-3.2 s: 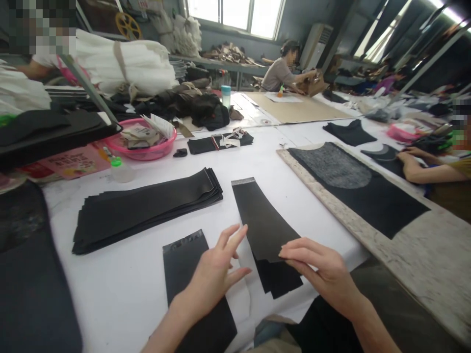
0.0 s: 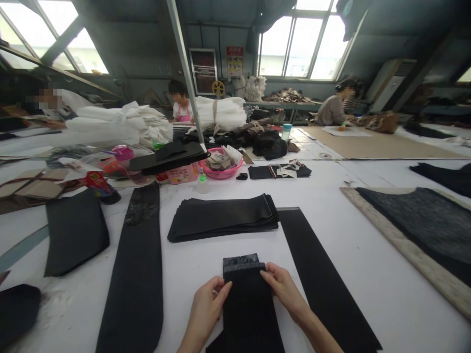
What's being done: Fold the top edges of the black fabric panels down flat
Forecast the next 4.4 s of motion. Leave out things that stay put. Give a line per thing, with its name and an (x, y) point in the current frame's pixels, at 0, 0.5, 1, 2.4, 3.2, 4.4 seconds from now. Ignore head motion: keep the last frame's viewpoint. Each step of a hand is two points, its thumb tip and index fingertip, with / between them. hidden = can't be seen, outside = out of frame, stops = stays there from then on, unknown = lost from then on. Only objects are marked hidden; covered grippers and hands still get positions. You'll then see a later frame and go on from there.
black fabric panel with narrow glued edge: (252, 316) (250, 308) (248, 309) (248, 307) (247, 309) (248, 311)
black fabric panel with wide glued edge: (241, 262) (241, 262) (241, 262) (241, 262) (241, 262) (249, 311)
left hand: (232, 279)/(226, 292) (229, 273)/(226, 291) (228, 271)/(225, 289) (226, 270)/(223, 287) (225, 269)/(224, 286) (230, 275)/(236, 268)
right hand: (260, 269)/(267, 280) (262, 266)/(265, 276) (261, 264)/(265, 276) (261, 265)/(263, 274) (260, 264)/(264, 275) (262, 264)/(265, 268)

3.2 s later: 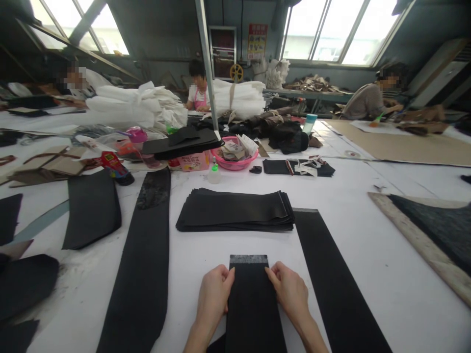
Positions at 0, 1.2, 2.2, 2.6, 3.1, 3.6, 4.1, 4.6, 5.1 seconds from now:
black fabric panel with wide glued edge: (249, 259) (254, 314) (251, 317) (252, 318) (252, 321) (251, 317) (252, 315) stops
left hand: (233, 268)/(230, 285) (237, 274)/(244, 268) (236, 264)/(244, 257) (238, 267)/(246, 258) (238, 267)/(246, 259) (234, 267)/(248, 259) (225, 268)/(239, 260) (218, 272)/(235, 262) (216, 273)/(233, 262)
right hand: (270, 267)/(273, 280) (273, 267)/(275, 273) (252, 261)/(252, 260) (251, 263)/(250, 264) (255, 265)/(250, 262) (256, 265)/(253, 263) (264, 264)/(260, 264) (273, 265)/(265, 263) (272, 262)/(266, 260)

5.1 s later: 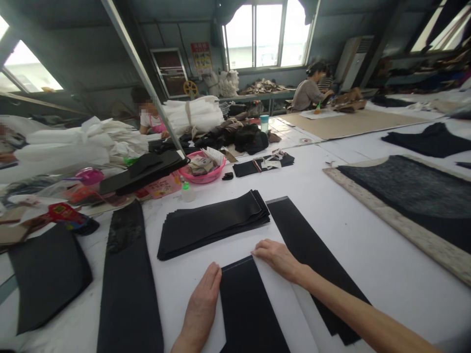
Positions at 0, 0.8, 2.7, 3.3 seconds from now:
black fabric panel with narrow glued edge: (249, 310) (251, 311) (143, 211) (204, 211)
black fabric panel with wide glued edge: (249, 310) (251, 311) (143, 211) (204, 211)
right hand: (255, 256)/(250, 256) (252, 265)/(245, 256) (162, 85)/(162, 85) (253, 183)/(254, 182)

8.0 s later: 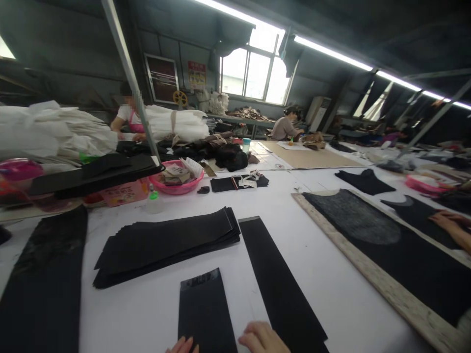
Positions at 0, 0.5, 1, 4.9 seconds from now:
black fabric panel with wide glued edge: (205, 319) (205, 319) hidden (204, 285)

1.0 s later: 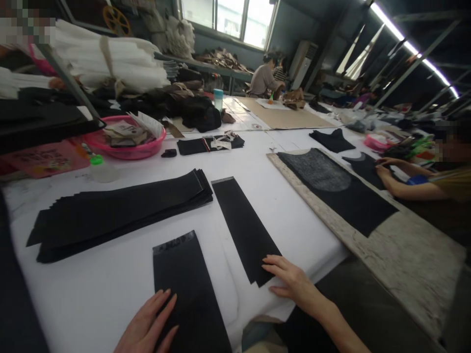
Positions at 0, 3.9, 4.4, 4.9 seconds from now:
black fabric panel with narrow glued edge: (244, 226) hidden (224, 281) (193, 296)

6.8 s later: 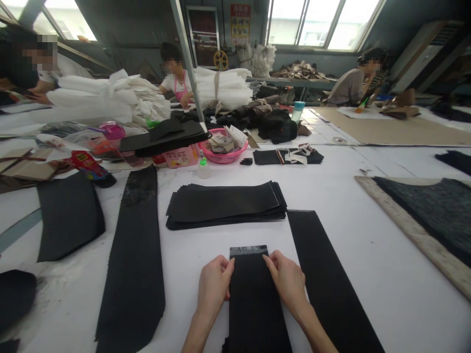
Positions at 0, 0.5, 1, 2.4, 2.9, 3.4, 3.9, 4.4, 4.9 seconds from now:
black fabric panel with wide glued edge: (248, 250) (248, 250) (248, 250) (248, 250) (248, 250) (255, 306) (256, 309) stops
left hand: (234, 257)/(231, 275) (234, 258)/(231, 276) (234, 258)/(231, 275) (233, 258)/(231, 276) (233, 257)/(230, 274) (232, 259)/(228, 266) (230, 256)/(237, 243) (234, 256)/(242, 248) (236, 260)/(244, 251)
right hand: (267, 255)/(271, 267) (268, 255)/(272, 265) (269, 255)/(272, 266) (268, 255)/(272, 265) (268, 255)/(272, 263) (270, 249)/(271, 250) (252, 251)/(249, 245) (251, 253)/(249, 252) (252, 255)/(247, 252)

